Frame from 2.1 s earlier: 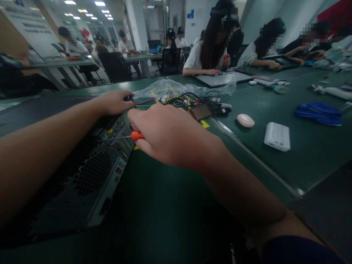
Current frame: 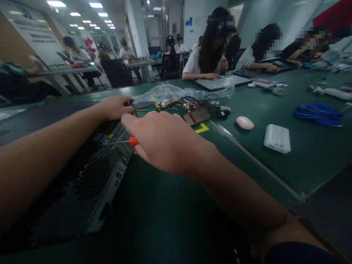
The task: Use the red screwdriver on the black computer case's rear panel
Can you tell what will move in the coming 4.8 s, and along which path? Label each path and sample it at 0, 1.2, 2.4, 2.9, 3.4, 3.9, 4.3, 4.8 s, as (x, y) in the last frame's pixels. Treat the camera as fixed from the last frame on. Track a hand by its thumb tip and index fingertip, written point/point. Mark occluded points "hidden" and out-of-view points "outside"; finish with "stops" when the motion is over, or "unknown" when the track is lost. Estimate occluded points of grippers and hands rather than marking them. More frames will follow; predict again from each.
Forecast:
right hand: (138, 131)/(131, 130) (140, 134)/(138, 135) (136, 132)/(129, 128) (137, 130)/(131, 133) (134, 137)/(138, 133) (136, 129)/(129, 133) (138, 132)/(132, 134) (136, 132)/(129, 134)

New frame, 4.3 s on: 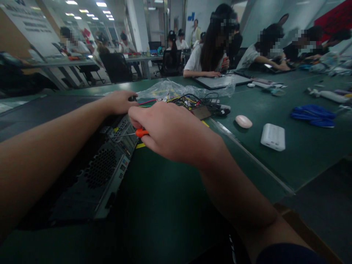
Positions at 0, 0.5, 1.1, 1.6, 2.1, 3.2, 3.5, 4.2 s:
right hand: (145, 126)/(138, 128) (144, 126)/(136, 128) (141, 133)/(145, 135) (149, 129)/(140, 126) (146, 129)/(142, 129) (145, 130)/(146, 132) (141, 129)/(147, 136) (148, 129)/(141, 129)

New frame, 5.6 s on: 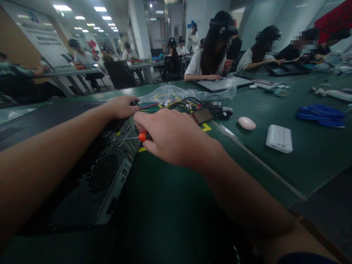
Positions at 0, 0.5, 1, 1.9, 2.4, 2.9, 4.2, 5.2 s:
right hand: (149, 133)/(136, 125) (148, 135)/(139, 129) (149, 134)/(143, 130) (144, 134)/(147, 135) (151, 133)/(141, 129) (150, 131)/(140, 128) (148, 136)/(140, 129) (149, 133)/(149, 135)

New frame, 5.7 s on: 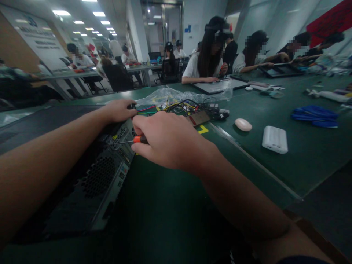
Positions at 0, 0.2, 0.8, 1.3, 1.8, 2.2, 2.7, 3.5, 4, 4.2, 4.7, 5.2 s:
right hand: (139, 137)/(139, 135) (146, 135)/(134, 130) (147, 134)/(138, 132) (146, 134)/(138, 131) (146, 135)/(138, 133) (138, 135)/(147, 140) (144, 135)/(136, 132) (146, 136)/(141, 135) (144, 137)/(144, 137) (138, 136)/(145, 140) (146, 136)/(138, 133) (145, 137)/(138, 133)

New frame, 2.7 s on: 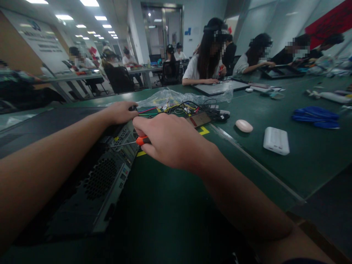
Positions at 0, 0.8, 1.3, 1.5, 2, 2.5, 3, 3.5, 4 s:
right hand: (146, 137)/(138, 133) (147, 137)/(142, 136) (145, 138)/(145, 138) (140, 137)/(147, 141) (148, 137)/(140, 134) (147, 138)/(140, 134) (148, 138)/(142, 136) (146, 138)/(145, 137) (144, 140)/(141, 135)

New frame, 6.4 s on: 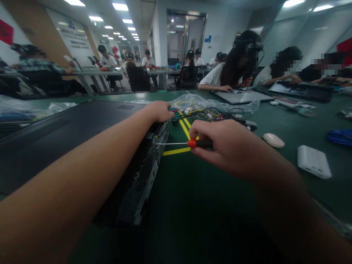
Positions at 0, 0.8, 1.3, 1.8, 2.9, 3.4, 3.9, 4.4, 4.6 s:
left hand: (173, 115)/(170, 108) (170, 115)/(168, 108) (166, 114)/(163, 107) (165, 114)/(164, 108) (169, 115)/(166, 107) stops
right hand: (194, 147)/(194, 143) (192, 147)/(194, 147) (189, 142)/(186, 153) (195, 139)/(181, 138) (192, 143)/(190, 142) (187, 144)/(188, 142) (195, 143)/(185, 139) stops

